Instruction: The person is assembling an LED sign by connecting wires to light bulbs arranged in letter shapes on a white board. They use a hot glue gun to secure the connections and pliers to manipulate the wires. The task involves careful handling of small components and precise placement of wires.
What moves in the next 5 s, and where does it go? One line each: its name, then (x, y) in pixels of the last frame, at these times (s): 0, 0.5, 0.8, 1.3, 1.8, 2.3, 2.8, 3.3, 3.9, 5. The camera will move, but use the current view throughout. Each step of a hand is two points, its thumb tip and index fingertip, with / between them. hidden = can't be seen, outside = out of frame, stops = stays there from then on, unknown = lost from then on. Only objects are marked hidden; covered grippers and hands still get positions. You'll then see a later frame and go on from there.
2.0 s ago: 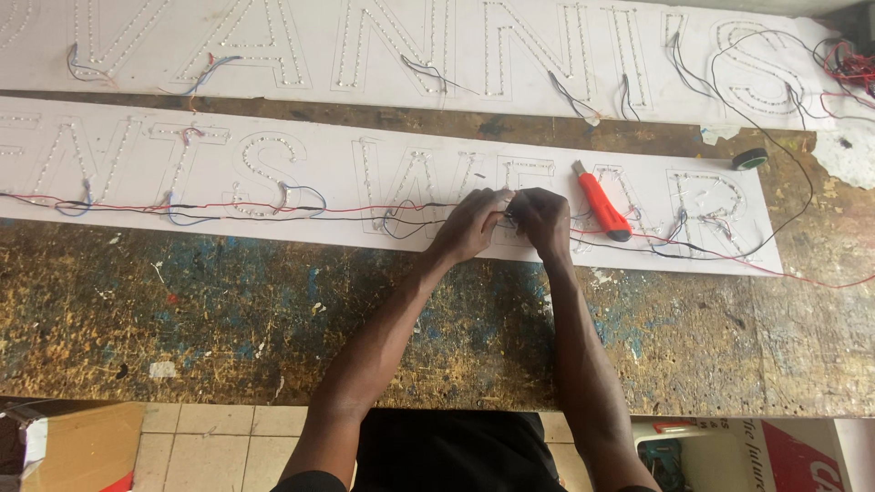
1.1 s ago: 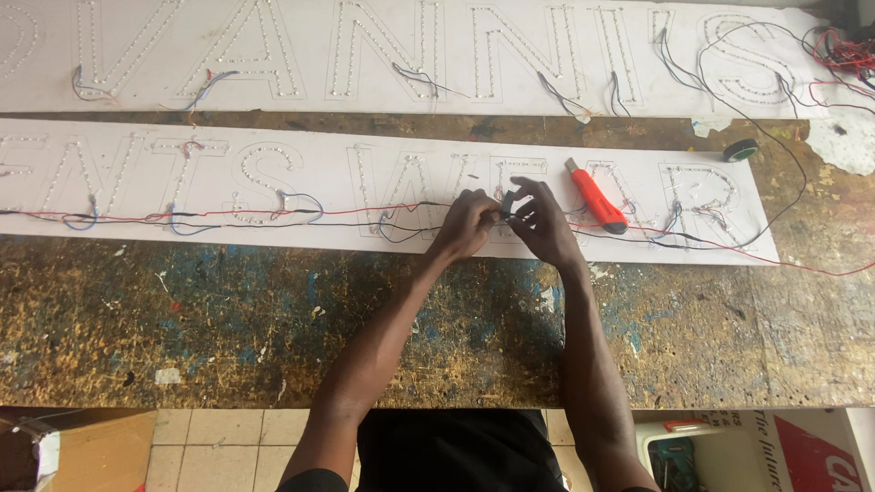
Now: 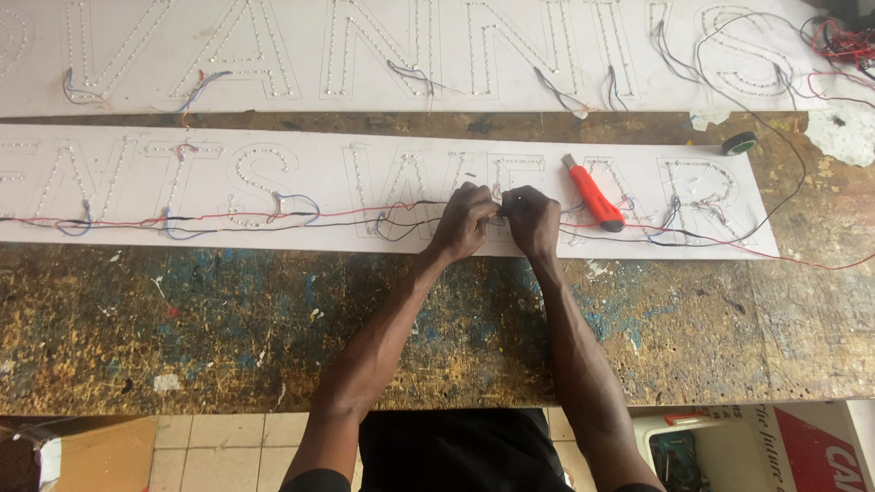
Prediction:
left hand: (494, 212)/(492, 220) (490, 216)/(503, 212) (494, 218)/(502, 216) (500, 217)/(505, 222) (503, 212)/(508, 218) (496, 218)/(500, 223) (500, 218)/(508, 205) (499, 220)/(503, 216) stops
right hand: (506, 192)/(505, 198) (507, 194)/(506, 198) (512, 195)/(534, 167) (506, 218)/(505, 177) (505, 220)/(496, 203) (513, 197)/(506, 197) (507, 202)/(505, 197) (507, 198)/(504, 192) (512, 200)/(509, 196) (556, 218)/(565, 198)

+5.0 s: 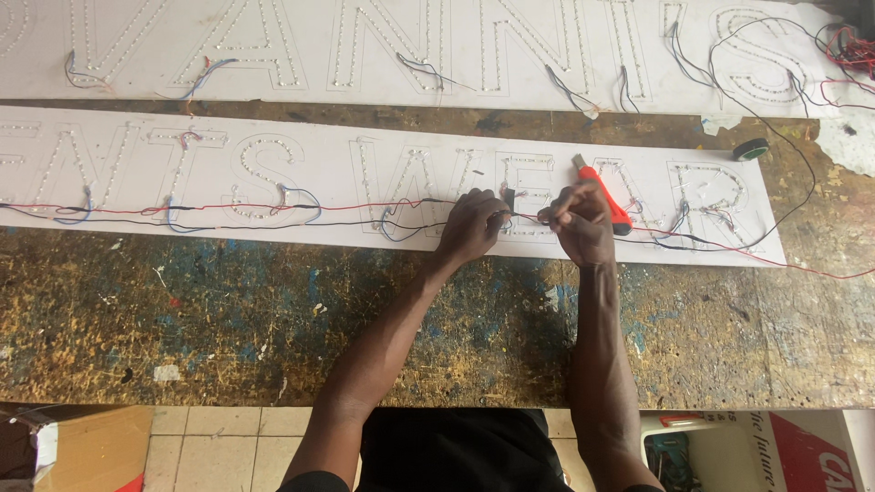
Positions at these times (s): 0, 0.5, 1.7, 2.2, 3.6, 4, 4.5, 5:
right hand: (564, 214)/(574, 194) (524, 222)/(519, 203) (516, 194)/(508, 191) (515, 191)/(510, 183) (532, 204)/(532, 205) (545, 200)/(538, 196) (550, 208)/(546, 208) (531, 203)/(530, 190)

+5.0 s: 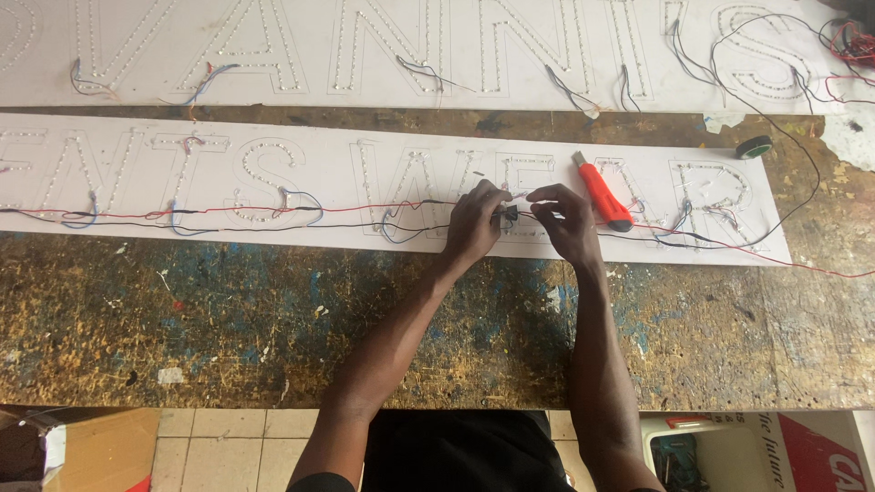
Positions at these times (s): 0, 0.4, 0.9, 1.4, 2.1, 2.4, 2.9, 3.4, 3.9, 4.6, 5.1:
long red wire: (520, 213) (512, 212) (513, 214) (516, 212) (510, 211) (504, 210) (500, 212) (509, 213) (505, 211) stops
left hand: (498, 210)/(509, 203) (504, 209)/(512, 206) (503, 213)/(511, 211) (506, 219)/(517, 214) (504, 200)/(505, 210) (502, 200)/(508, 202) (487, 210)/(508, 198) (498, 216)/(521, 202) (497, 208)/(506, 210) (505, 201)/(505, 208) (497, 218)/(500, 174)
right hand: (532, 205)/(531, 192) (521, 217)/(512, 199) (521, 222)/(507, 206) (523, 215)/(516, 202) (518, 217)/(524, 204) (510, 215)/(506, 214) (515, 215)/(503, 210) (521, 220)/(506, 216) (514, 213)/(507, 214) (506, 214)/(505, 207) (512, 213)/(506, 214)

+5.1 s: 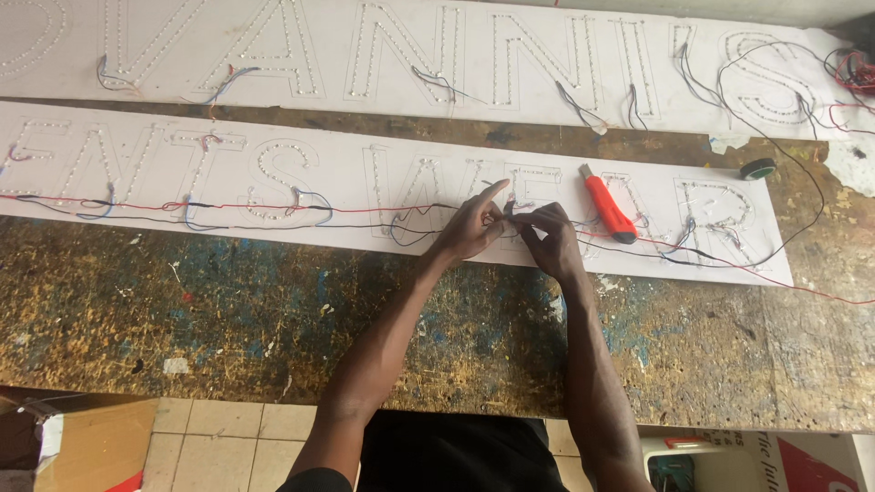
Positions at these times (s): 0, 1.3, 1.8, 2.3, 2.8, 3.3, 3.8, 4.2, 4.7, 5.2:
short strip of black tape: (509, 210) (512, 227) (513, 232) (512, 228) (510, 217) (511, 216) (507, 212) (506, 218) stops
left hand: (504, 227)/(508, 184) (502, 219)/(505, 224) (509, 223)/(513, 227) (504, 220)/(508, 226) (506, 217)/(507, 215) (508, 212)/(506, 216) (505, 214)/(506, 211) (496, 216)/(498, 196) (504, 220)/(513, 215) (499, 221)/(508, 213)

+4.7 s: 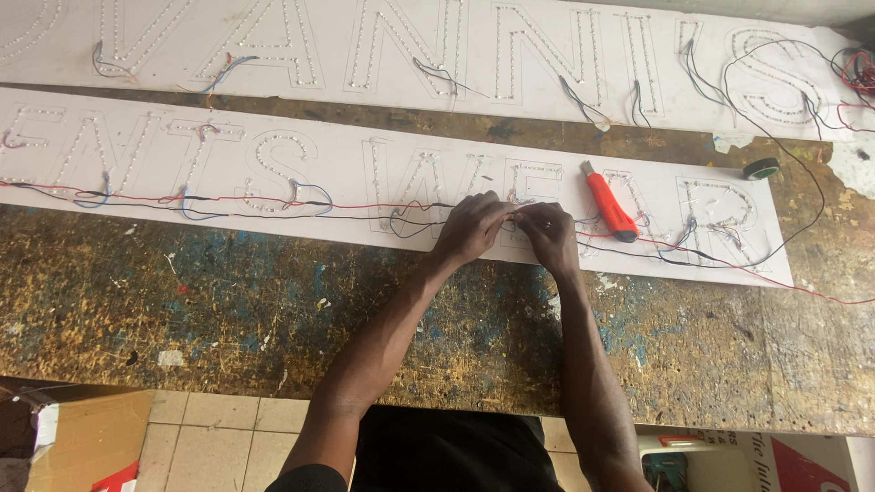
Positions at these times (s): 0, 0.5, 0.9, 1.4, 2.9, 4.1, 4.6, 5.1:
left hand: (505, 215)/(515, 210) (500, 216)/(509, 208) (494, 218)/(507, 207) (508, 216)/(508, 221) (506, 213)/(512, 212) (500, 219)/(510, 209) (506, 220)/(502, 225) (505, 221)/(502, 214)

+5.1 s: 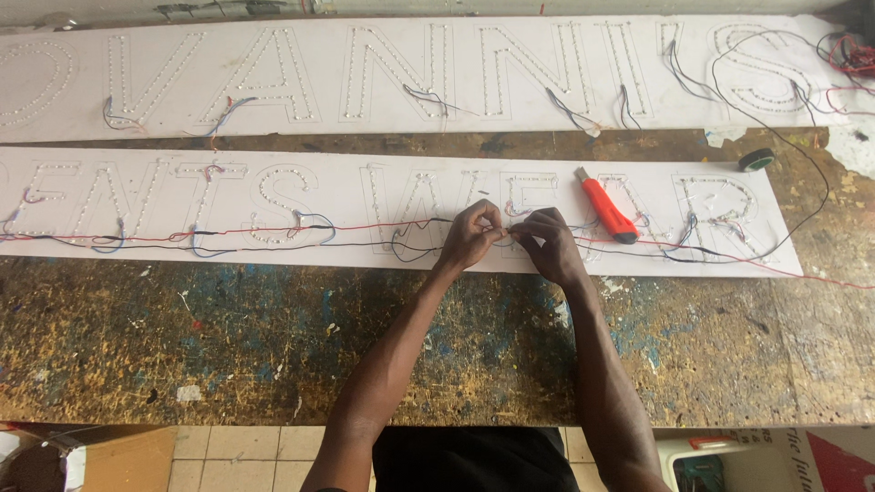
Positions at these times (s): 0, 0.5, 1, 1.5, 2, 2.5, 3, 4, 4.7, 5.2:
black tape roll with green core: (756, 160) (756, 160) (756, 160) (756, 160) (756, 160) (756, 160) (756, 160) (756, 160) (772, 152) (691, 150)
left hand: (504, 231)/(501, 225) (503, 229)/(504, 229) (501, 231)/(499, 232) (505, 238)/(500, 239) (504, 237)/(496, 238) (507, 240)/(501, 238) (510, 234)/(505, 235) (698, 162)/(706, 152) (741, 171)/(746, 147) (673, 144)/(670, 139)
right hand: (513, 233)/(511, 232) (515, 230)/(512, 229) (512, 231)/(510, 230) (514, 240)/(513, 235) (507, 233)/(511, 231) (509, 234)/(515, 237) (516, 238)/(512, 233) (741, 157)/(795, 132) (796, 151)/(788, 142) (680, 169)/(700, 141)

